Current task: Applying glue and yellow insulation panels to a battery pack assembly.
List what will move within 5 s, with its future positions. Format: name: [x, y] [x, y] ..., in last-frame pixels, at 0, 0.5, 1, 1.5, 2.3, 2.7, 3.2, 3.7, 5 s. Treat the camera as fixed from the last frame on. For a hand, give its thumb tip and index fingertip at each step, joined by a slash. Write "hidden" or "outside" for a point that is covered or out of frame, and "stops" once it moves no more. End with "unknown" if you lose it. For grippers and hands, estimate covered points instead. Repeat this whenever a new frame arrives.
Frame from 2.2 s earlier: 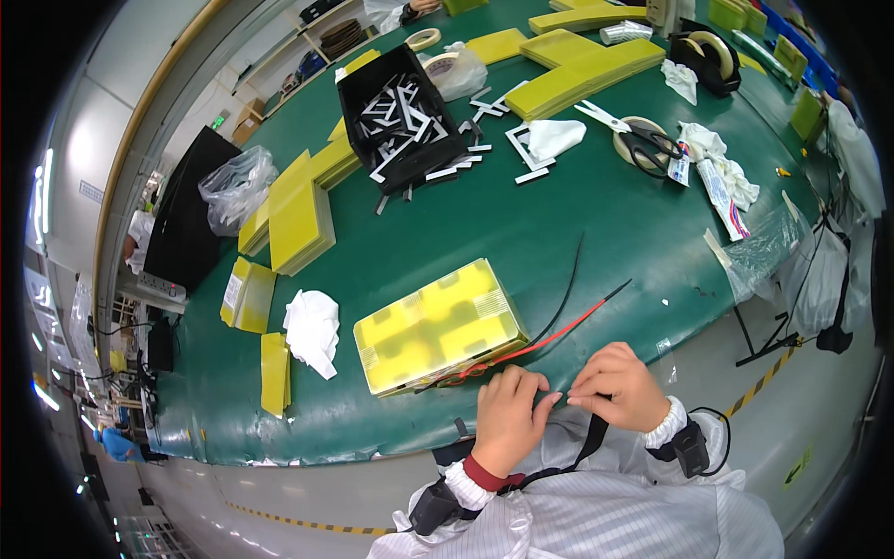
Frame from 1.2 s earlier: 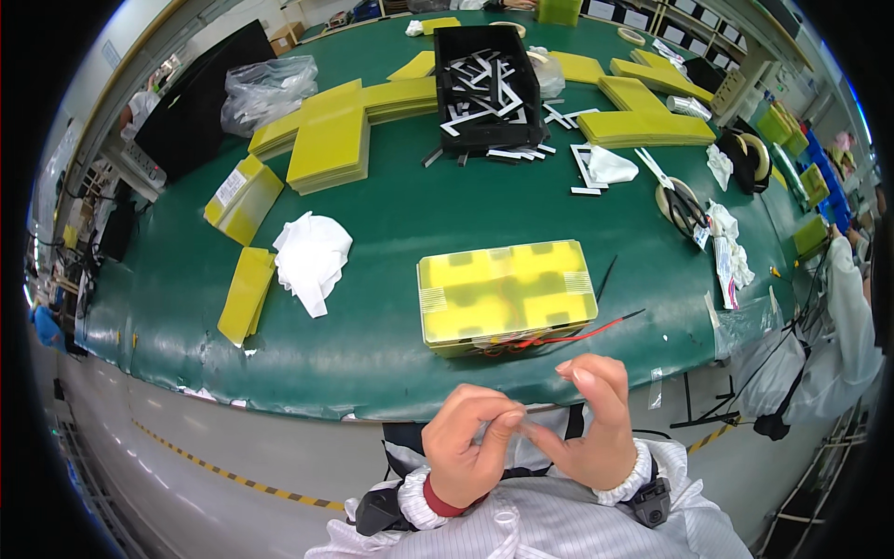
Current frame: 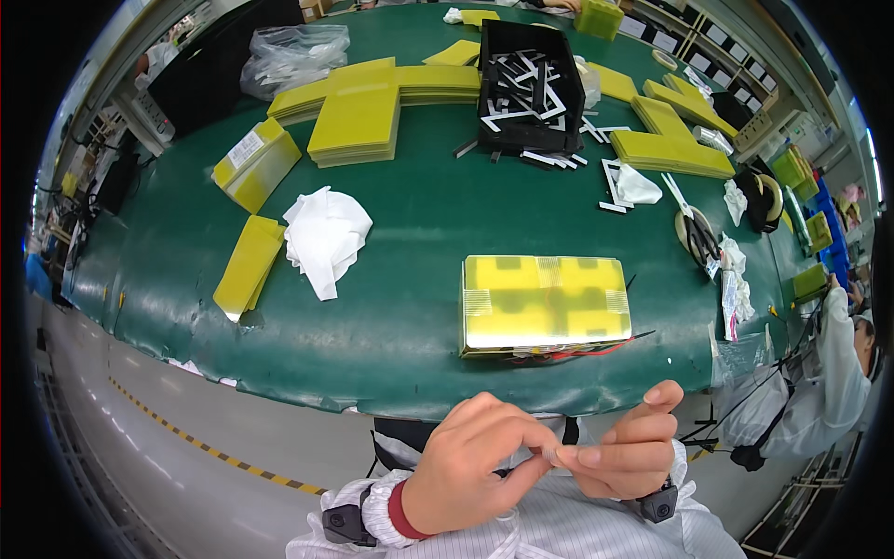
yellow battery pack with wires: [545, 306] [548, 303] [543, 305] [543, 306] [545, 304] [547, 306] [544, 303] [550, 304] [565, 305]
strip of clear filament tape: [553, 457] [566, 366] [567, 353] [560, 354] [559, 340] [555, 339] [551, 335] [552, 334] [560, 323]
left hand: [546, 458]/[552, 433] [503, 328]/[459, 268] [500, 324]/[461, 262] [536, 361]/[503, 285] [541, 356]/[509, 253] [532, 362]/[504, 252] [537, 363]/[507, 254] [554, 344]/[507, 247] [530, 400]/[510, 311]
right hand: [552, 448]/[560, 456] [579, 373]/[587, 347] [589, 365]/[592, 336] [577, 358]/[578, 333] [569, 341]/[571, 323] [564, 337]/[571, 325] [567, 335]/[574, 318] [567, 316]/[613, 202] [615, 387]/[615, 378]

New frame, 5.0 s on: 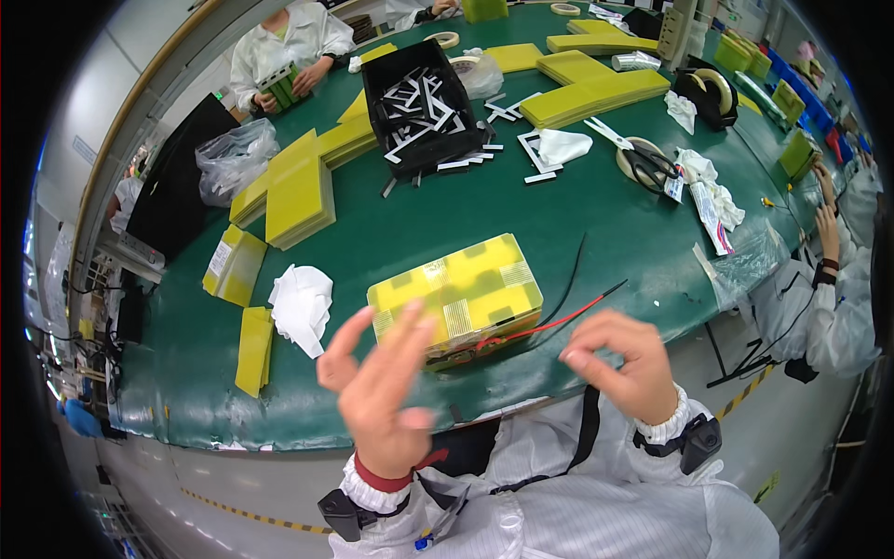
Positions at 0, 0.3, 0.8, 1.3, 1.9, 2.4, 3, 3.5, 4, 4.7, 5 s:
yellow battery pack with wires: [455, 300] [458, 297] [455, 322] [455, 308] [461, 320] [466, 322] stops
white Kafuter glue tube: [675, 186] [675, 186] [675, 186] [675, 186] [675, 186] [675, 186] [675, 186] [675, 186] [675, 186] [671, 204] [658, 247]
left hand: [430, 397]/[419, 322] [346, 355]/[381, 312] [369, 336]/[405, 300] [358, 313]/[423, 286] [365, 347]/[413, 313] [375, 374]/[411, 327] [406, 362]/[403, 349] [449, 320]/[455, 315] [432, 320]/[437, 315] [439, 319]/[444, 313] [423, 314]/[433, 309]
right hand: [574, 357]/[572, 348] [525, 368]/[552, 271] [542, 307]/[514, 240] [518, 257]/[491, 238] [494, 246]/[488, 249] [492, 225]/[489, 239] [521, 218]/[530, 221] [530, 312]/[534, 293] [586, 301]/[590, 280] [665, 230]/[667, 228] [654, 283]/[657, 279]

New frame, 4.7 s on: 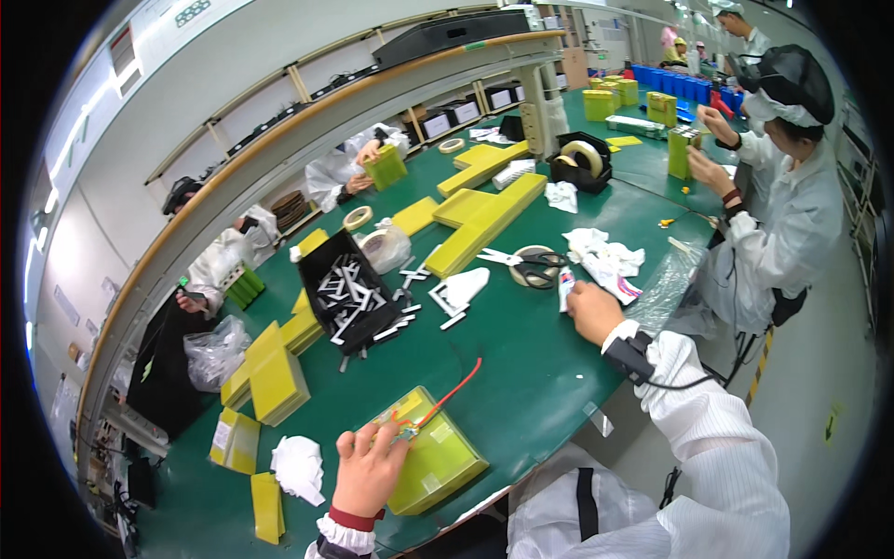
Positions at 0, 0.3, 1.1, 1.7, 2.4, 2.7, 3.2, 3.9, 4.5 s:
white Kafuter glue tube: [566, 289] [562, 331] [565, 323] [450, 532] [455, 504] [458, 503] [513, 431] [519, 425] [522, 421]
left hand: [398, 454]/[400, 449] [386, 453]/[390, 448] [390, 451]/[394, 446] [409, 514]/[464, 494] [448, 519]/[457, 491] [457, 509]/[470, 482] [425, 474]/[418, 462] [399, 453]/[399, 449] [399, 443]/[398, 438]
right hand: [571, 312]/[573, 310] [574, 361]/[575, 356] [580, 345]/[584, 338] [540, 533]/[523, 531] [497, 453]/[481, 486] [510, 452]/[491, 480] [549, 395]/[528, 435] [554, 388]/[542, 425] [557, 383]/[548, 426]

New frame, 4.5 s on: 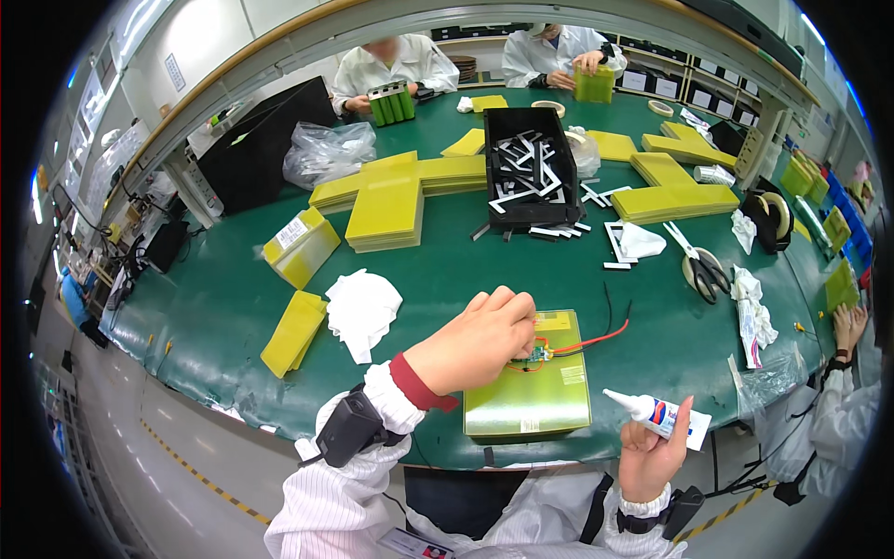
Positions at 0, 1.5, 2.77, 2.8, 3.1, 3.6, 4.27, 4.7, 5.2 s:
white Kafuter glue tube: [662, 416] [651, 396] [593, 368] [591, 368] [577, 369] [557, 358] [559, 340] [575, 357] [574, 354]
left hand: [515, 354]/[519, 349] [523, 350]/[524, 344] [517, 333]/[508, 331] [515, 334]/[506, 331] [514, 334]/[504, 333] [511, 337]/[502, 334] [514, 340]/[507, 336] [514, 340]/[507, 336] [562, 421]/[568, 320]
right hand: [693, 400]/[660, 433] [652, 398]/[651, 436] [608, 340]/[627, 376] [603, 341]/[623, 376] [587, 343]/[608, 371] [548, 337]/[570, 350] [555, 309]/[563, 368] [591, 334]/[578, 380] [549, 346]/[556, 382]

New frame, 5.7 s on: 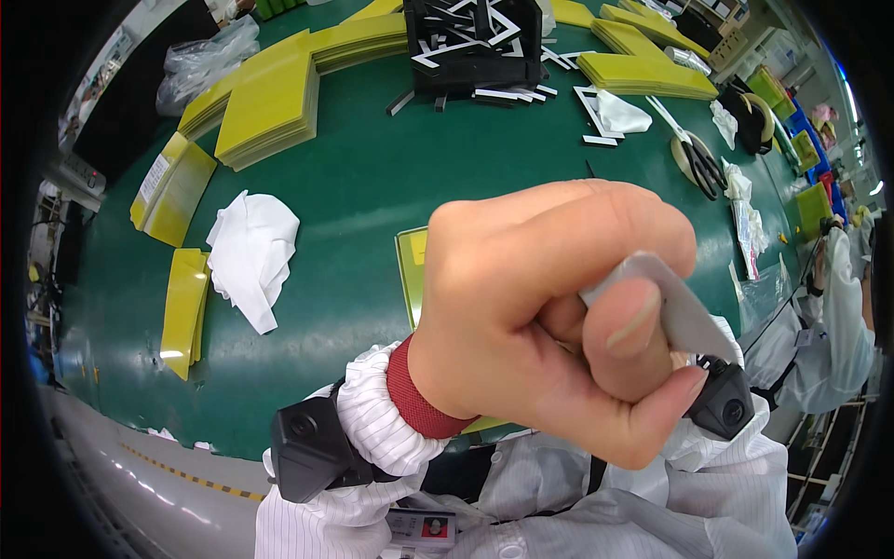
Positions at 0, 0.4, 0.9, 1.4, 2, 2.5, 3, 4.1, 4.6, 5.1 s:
white Kafuter glue tube: [664, 296] [686, 343] [701, 330] [645, 311] [628, 350] [618, 383] [624, 365] [619, 400] [724, 307] [722, 288]
left hand: [683, 364]/[695, 266] [670, 387]/[688, 316] [678, 393]/[699, 279] [514, 340]/[502, 321] [493, 346]/[503, 331] [497, 347]/[502, 332] [505, 344]/[504, 335] [502, 349]/[505, 334] [499, 349]/[503, 334] [491, 353]/[493, 341]
right hand: [459, 332]/[475, 248] [464, 363]/[483, 306] [511, 358]/[524, 337] [553, 325]/[605, 306] [560, 325]/[617, 344] [561, 342]/[615, 352] [563, 333]/[612, 331] [563, 344]/[623, 345] [691, 276]/[709, 326] [725, 254]/[698, 294]

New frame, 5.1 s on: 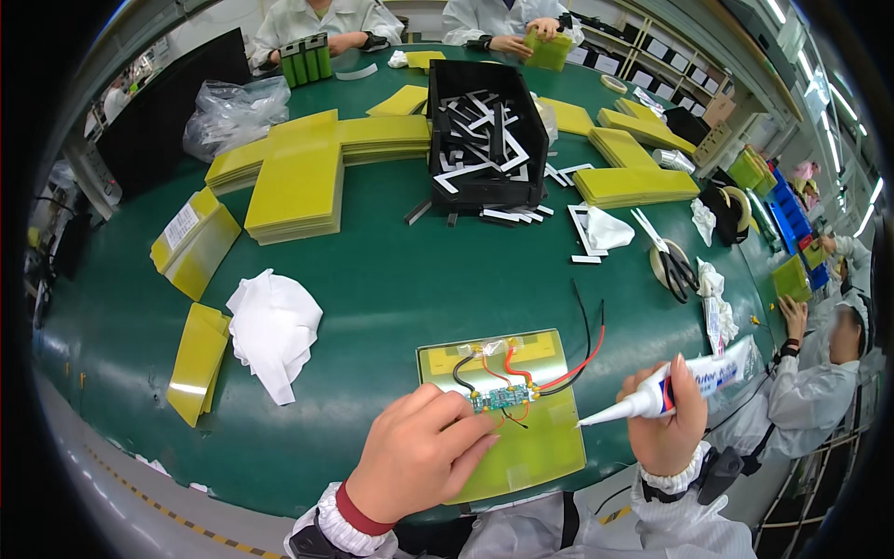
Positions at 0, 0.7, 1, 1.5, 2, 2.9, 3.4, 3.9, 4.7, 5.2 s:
white Kafuter glue tube: [675, 387] [618, 446] [613, 442] [611, 435] [611, 422] [575, 478] [598, 464] [607, 432] [585, 467] [575, 475]
right hand: [679, 360]/[654, 393] [578, 436]/[619, 443] [568, 433]/[614, 438] [567, 423]/[610, 434] [563, 406]/[595, 426] [542, 447]/[579, 457] [551, 475]/[543, 440] [548, 432]/[582, 418] [537, 437]/[551, 456] [538, 437]/[555, 456]

